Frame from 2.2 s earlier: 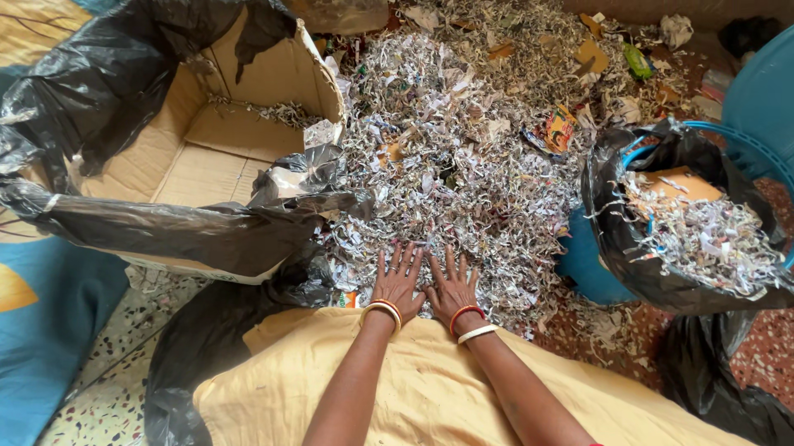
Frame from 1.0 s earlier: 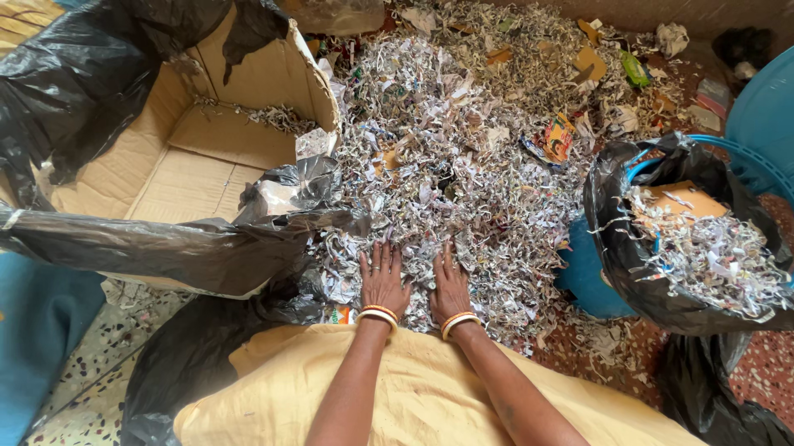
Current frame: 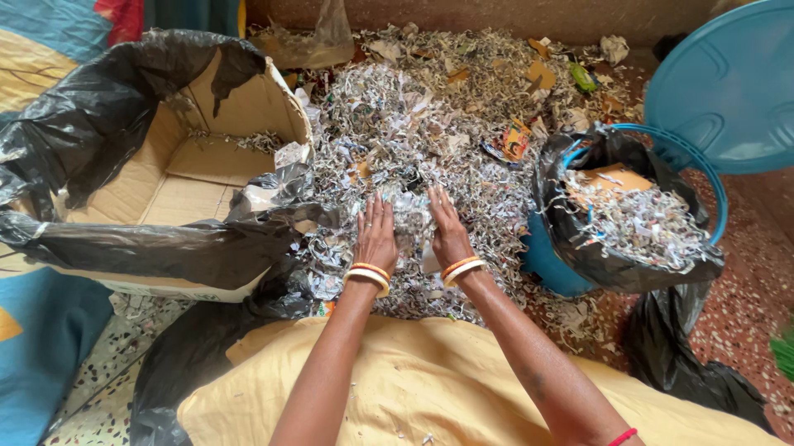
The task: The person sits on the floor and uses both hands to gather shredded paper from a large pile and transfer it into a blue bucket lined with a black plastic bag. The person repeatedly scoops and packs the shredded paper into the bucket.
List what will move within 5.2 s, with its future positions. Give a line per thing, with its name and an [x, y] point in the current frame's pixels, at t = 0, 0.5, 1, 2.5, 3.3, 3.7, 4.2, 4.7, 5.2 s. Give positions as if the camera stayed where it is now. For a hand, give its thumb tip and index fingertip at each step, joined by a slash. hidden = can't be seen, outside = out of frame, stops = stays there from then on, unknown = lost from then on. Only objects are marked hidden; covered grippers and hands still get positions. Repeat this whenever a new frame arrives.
clump of shredded paper: [411, 218] [429, 196] [451, 207] [686, 128] [592, 218] [589, 222] [594, 223] [602, 215] [603, 228]
left hand: [388, 233]/[386, 199] [397, 216]/[396, 176] [418, 220]/[424, 185] [642, 149]/[666, 89] [569, 225]/[584, 195] [574, 232]/[577, 204] [576, 237]/[579, 201] [596, 247]/[611, 193] [599, 252]/[606, 202]
right hand: [446, 228]/[431, 186] [472, 210]/[462, 163] [475, 232]/[480, 188] [733, 162]/[751, 96] [608, 237]/[624, 205] [599, 242]/[608, 213] [607, 238]/[620, 207] [604, 231]/[603, 209] [616, 229]/[619, 202]

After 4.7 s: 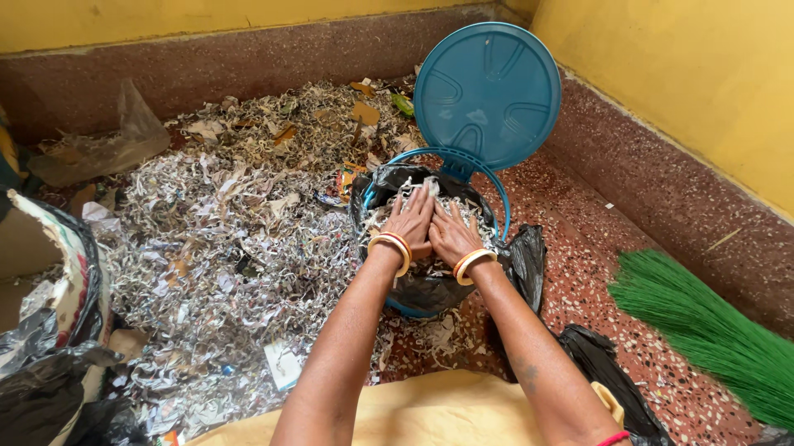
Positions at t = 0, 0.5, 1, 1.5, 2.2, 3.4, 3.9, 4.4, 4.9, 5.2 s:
clump of shredded paper: [429, 211] [433, 221] [428, 228] [429, 223] [431, 227] [437, 212] [443, 206] stops
left hand: [435, 239]/[429, 189] [435, 244]/[429, 198] [431, 245]/[416, 202] [430, 248]/[426, 198] [427, 263]/[425, 216] [428, 253]/[427, 205] [335, 306]/[325, 271] [311, 359]/[277, 331] [273, 329]/[244, 304] [278, 331]/[271, 300]
right hand: [431, 225]/[430, 205] [440, 220]/[438, 195] [441, 226]/[443, 207] [436, 229]/[441, 205] [429, 249]/[437, 220] [433, 236]/[437, 209] [346, 300]/[343, 274] [347, 340]/[346, 304] [320, 307]/[319, 273] [324, 317]/[316, 290]

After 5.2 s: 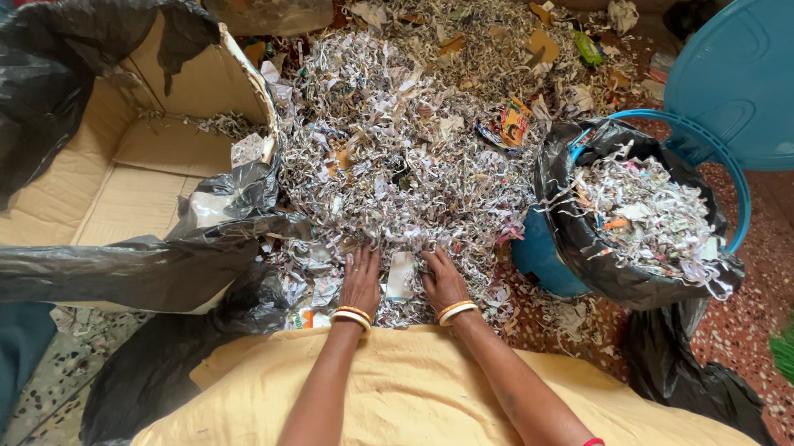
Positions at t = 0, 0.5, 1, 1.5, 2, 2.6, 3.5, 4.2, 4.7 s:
clump of shredded paper: [401, 243] [400, 243] [405, 236] [410, 227] [423, 204] [438, 148] [465, 95] [532, 90] [580, 112]
left hand: [373, 274]/[377, 241] [372, 270]/[371, 243] [377, 257]/[381, 234] [390, 239]/[399, 211] [401, 223]/[410, 191] [422, 167]/[428, 131] [434, 120]/[445, 76] [501, 109]/[525, 60] [545, 138]/[571, 84]
right hand: [423, 276]/[424, 246] [430, 280]/[434, 249] [436, 265]/[425, 239] [438, 252]/[424, 211] [452, 234]/[445, 181] [467, 191]/[456, 133] [474, 146]/[480, 78] [526, 141]/[551, 75] [567, 155]/[594, 97]

